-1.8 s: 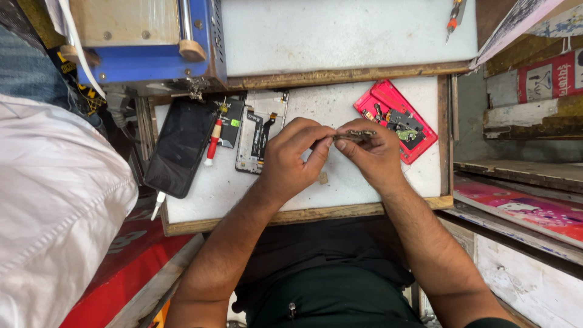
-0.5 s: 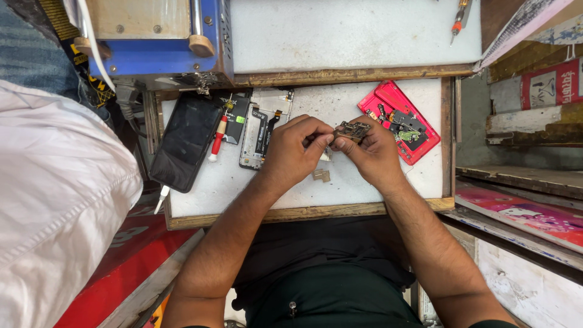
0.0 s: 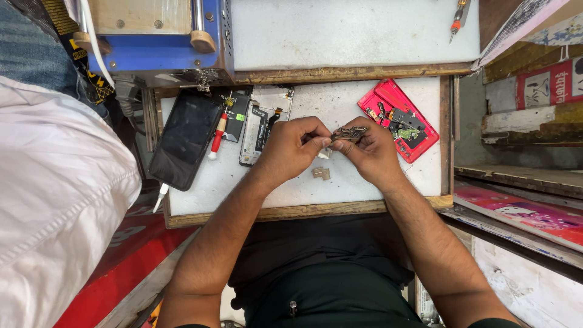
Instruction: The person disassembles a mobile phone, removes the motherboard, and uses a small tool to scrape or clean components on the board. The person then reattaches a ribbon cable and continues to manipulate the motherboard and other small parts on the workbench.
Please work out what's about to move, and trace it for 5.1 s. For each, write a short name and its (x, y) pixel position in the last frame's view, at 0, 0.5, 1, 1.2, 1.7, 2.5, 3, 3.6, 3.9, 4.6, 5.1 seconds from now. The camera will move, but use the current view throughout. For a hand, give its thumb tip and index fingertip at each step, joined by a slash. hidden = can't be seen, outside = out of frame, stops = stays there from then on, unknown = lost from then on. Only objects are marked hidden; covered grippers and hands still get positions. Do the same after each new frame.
phone motherboard: (350, 133) (355, 128) (352, 128) (352, 127) (350, 134) (349, 117) (340, 120) (341, 122) (341, 120) (356, 142) (358, 153)
left hand: (329, 140)/(328, 139) (333, 135)/(331, 133) (332, 131)/(328, 127) (332, 131)/(327, 129) (329, 136)/(324, 137) (312, 119)/(313, 102) (333, 134)/(328, 113) (332, 138)/(329, 123) (342, 146)/(339, 137) (332, 144)/(334, 135) (338, 142)/(340, 131)
right hand: (335, 144)/(340, 138) (340, 137)/(345, 129) (340, 136)/(343, 128) (339, 137)/(344, 129) (336, 142)/(341, 134) (373, 110)/(346, 104) (358, 120)/(337, 107) (358, 120)/(336, 115) (361, 117)/(339, 112) (366, 118)/(357, 121) (354, 126)/(352, 127)

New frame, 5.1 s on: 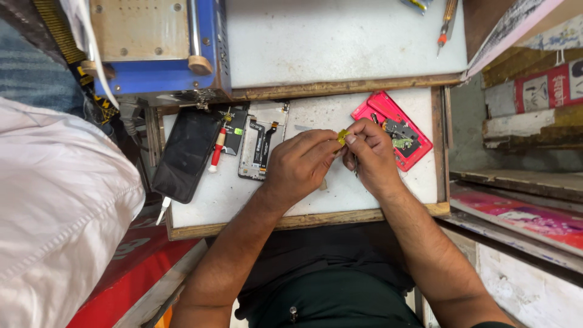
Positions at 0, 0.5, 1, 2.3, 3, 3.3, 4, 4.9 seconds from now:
phone motherboard: (355, 162) (346, 141) hidden (331, 115) (331, 118) (332, 118) (336, 120) (332, 116)
left hand: (335, 152)/(335, 142) (320, 136)/(318, 119) (321, 135)/(322, 122) (311, 128)/(308, 100) (310, 129)/(308, 102) (312, 130)/(309, 102) (313, 132)/(310, 106) (316, 134)/(310, 108)

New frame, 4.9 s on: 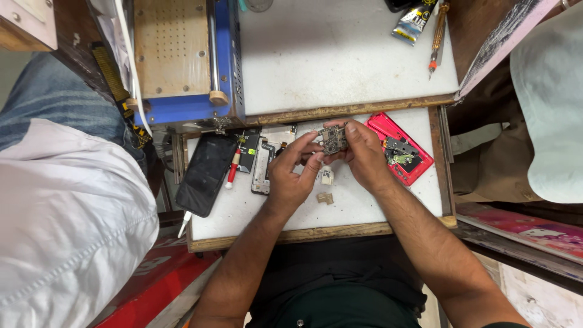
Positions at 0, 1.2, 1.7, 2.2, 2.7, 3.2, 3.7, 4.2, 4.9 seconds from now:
phone motherboard: (333, 138) (350, 126) (343, 128) (341, 133) (340, 138) (338, 139) (336, 141) stops
small thin metal blade: hidden hidden (314, 129) (317, 134) (321, 138) stops
left hand: (320, 155)/(313, 132) (309, 135)/(306, 133) (310, 137)/(310, 126) (314, 140)/(315, 136) (316, 142)/(316, 138) (317, 141)/(314, 136) (317, 140)/(314, 135) (316, 138)/(313, 133) (313, 138)/(310, 132)
right hand: (352, 125)/(328, 127) (344, 130)/(345, 120) (346, 127)/(340, 110) (344, 130)/(342, 118) (342, 133)/(341, 124) (337, 136)/(337, 124) (335, 138)/(334, 127) stops

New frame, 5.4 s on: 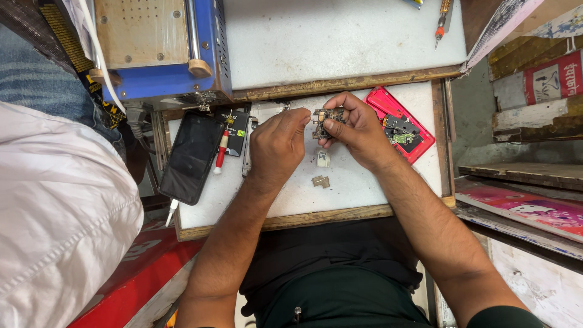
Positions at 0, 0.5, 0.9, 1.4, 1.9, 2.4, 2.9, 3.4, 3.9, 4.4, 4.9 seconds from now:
small thin metal blade: (313, 119) (315, 119) hidden hidden hidden (299, 111) (311, 116) (317, 113) (314, 117) stops
left hand: (305, 117)/(305, 111) (304, 120)/(308, 112) (306, 122)/(311, 107) (308, 120)/(310, 109) (316, 121)/(314, 111) (294, 113)/(293, 109) (306, 119)/(308, 109) (307, 121)/(311, 109) (309, 120)/(310, 110) (309, 121)/(311, 113) (310, 124)/(312, 117)
right hand: (328, 121)/(328, 110) (327, 120)/(329, 108) (328, 116)/(330, 102) (326, 116)/(332, 102) (324, 118)/(333, 106) (329, 118)/(331, 103) (326, 123)/(333, 113) (325, 124)/(328, 112) (327, 123)/(332, 110) (325, 121)/(344, 100) (326, 122)/(339, 97)

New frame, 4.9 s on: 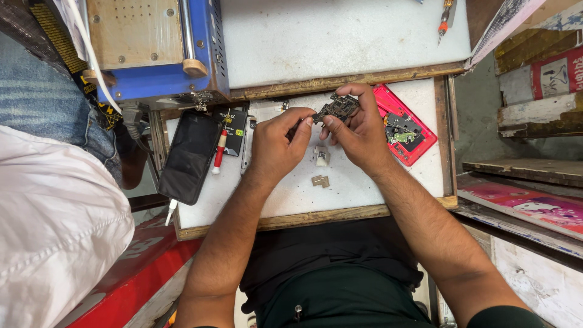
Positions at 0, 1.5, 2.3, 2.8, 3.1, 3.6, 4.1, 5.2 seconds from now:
phone motherboard: (337, 109) (345, 105) (343, 109) (337, 111) (337, 113) (337, 118) (336, 123) (341, 117)
left hand: (310, 121)/(312, 113) (307, 118)/(308, 120) (313, 117)/(314, 112) (316, 116)/(316, 102) (315, 117)/(315, 104) (313, 117)/(317, 107) (314, 121)/(318, 108) (317, 125)/(326, 112)
right hand: (327, 119)/(340, 93) (344, 108)/(346, 81) (341, 107)/(352, 99) (333, 112)/(333, 96) (333, 113)/(332, 99) (329, 118)/(328, 109) (328, 122)/(328, 113) (332, 122)/(333, 112)

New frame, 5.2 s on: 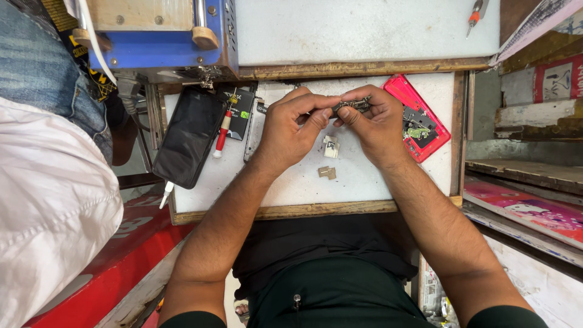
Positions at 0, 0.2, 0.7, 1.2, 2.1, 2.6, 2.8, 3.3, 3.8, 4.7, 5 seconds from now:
phone motherboard: (352, 106) (351, 103) (353, 112) (357, 109) (342, 103) (346, 104) (350, 95) (365, 97) stops
small thin metal blade: (332, 108) (327, 100) (318, 93) (316, 90) hidden hidden hidden (319, 100) (321, 101) (319, 96) (310, 86)
left hand: (327, 112)/(337, 99) (324, 107)/(332, 90) (316, 98)/(323, 81) (310, 105)/(319, 96) (325, 101)/(318, 93) (328, 102)/(322, 98) (336, 106)/(329, 103) (317, 103)/(314, 101) (318, 104)/(320, 95) (315, 100)/(318, 90) (307, 93)/(311, 82)
right hand: (342, 110)/(344, 100) (344, 108)/(346, 97) (352, 117)/(353, 104) (349, 114)/(354, 105) (334, 107)/(331, 87) (340, 107)/(338, 84) (349, 96)/(348, 74) (359, 92)/(368, 82) (357, 97)/(370, 86) (370, 90)/(377, 81) (366, 91)/(373, 81)

